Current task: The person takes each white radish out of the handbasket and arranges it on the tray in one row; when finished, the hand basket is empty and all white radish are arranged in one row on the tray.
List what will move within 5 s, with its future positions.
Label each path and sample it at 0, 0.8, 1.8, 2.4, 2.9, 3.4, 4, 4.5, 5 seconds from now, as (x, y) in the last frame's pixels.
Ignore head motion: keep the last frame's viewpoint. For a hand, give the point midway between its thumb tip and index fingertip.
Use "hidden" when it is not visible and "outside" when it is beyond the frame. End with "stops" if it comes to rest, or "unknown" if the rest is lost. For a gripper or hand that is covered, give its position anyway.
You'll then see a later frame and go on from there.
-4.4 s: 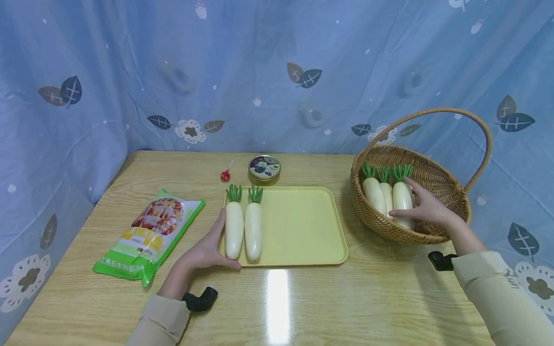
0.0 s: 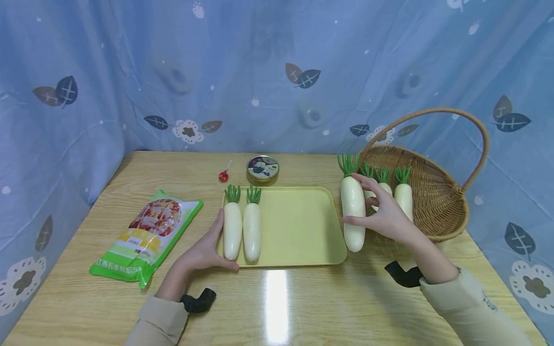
white radish with green top: (353, 212) (324, 216) (300, 222) (290, 225) (283, 228) (277, 231) (271, 232) stops
right hand: (350, 194) (321, 199) (296, 208) (285, 211) (278, 214) (272, 217) (267, 218) (267, 219) (272, 216)

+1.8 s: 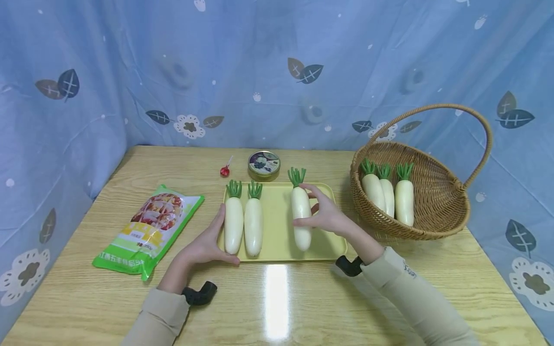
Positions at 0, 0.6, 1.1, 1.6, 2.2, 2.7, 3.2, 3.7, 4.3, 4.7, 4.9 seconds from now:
white radish with green top: (301, 218) (291, 220) (284, 223) (278, 227) (271, 228) stops
right hand: (297, 204) (286, 206) (280, 210) (273, 213) (268, 214) (268, 215) (273, 211) (284, 205) (307, 194) (330, 189) (338, 188)

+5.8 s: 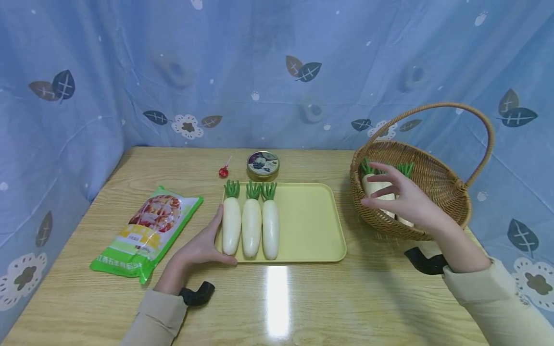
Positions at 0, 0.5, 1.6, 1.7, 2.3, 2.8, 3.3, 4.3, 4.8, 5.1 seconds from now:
white radish with green top: (374, 193) (374, 193) (373, 193) (373, 192) (373, 194) (384, 190) (394, 183) (390, 196) (381, 211) (370, 213)
right hand: (370, 180) (380, 178) (374, 184) (374, 187) (375, 186) (388, 175) (399, 169) (399, 179) (386, 195) (376, 198)

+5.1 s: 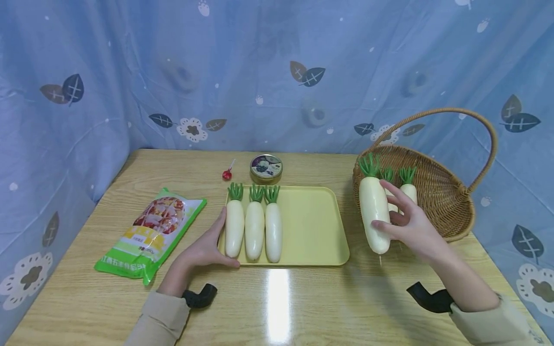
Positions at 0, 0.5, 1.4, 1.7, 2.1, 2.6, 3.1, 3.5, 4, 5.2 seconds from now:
white radish with green top: (375, 214) (355, 220) (323, 224) (313, 225) (303, 228) (294, 230) stops
right hand: (379, 201) (358, 206) (325, 213) (314, 215) (303, 218) (294, 221) (289, 222) (288, 221) (287, 221) (313, 211)

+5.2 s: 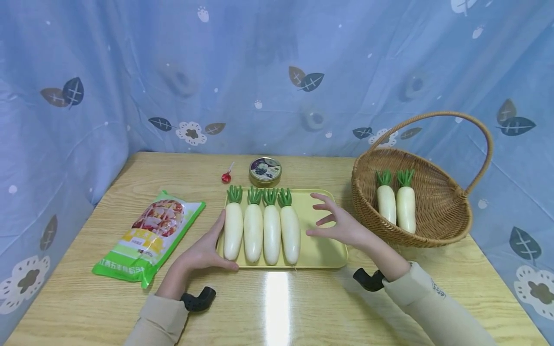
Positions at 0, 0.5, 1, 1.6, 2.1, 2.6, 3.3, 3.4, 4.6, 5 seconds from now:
right hand: (311, 213) (324, 208) (345, 201) (369, 189) (387, 185) (399, 187) (410, 192) (410, 192) (408, 199) (407, 200)

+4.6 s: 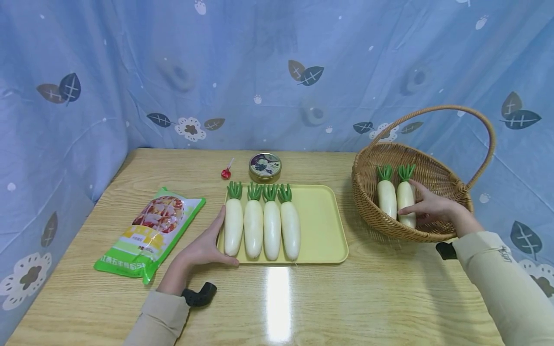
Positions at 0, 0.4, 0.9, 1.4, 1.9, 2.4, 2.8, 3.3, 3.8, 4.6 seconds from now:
white radish with green top: (406, 204) (406, 204) (408, 203) (411, 197) (414, 193) (413, 190) (415, 185) (407, 188) (399, 191) (386, 198)
right hand: (408, 195) (407, 196) (410, 195) (415, 187) (419, 181) (419, 176) (422, 171) (415, 173) (405, 179) (386, 188)

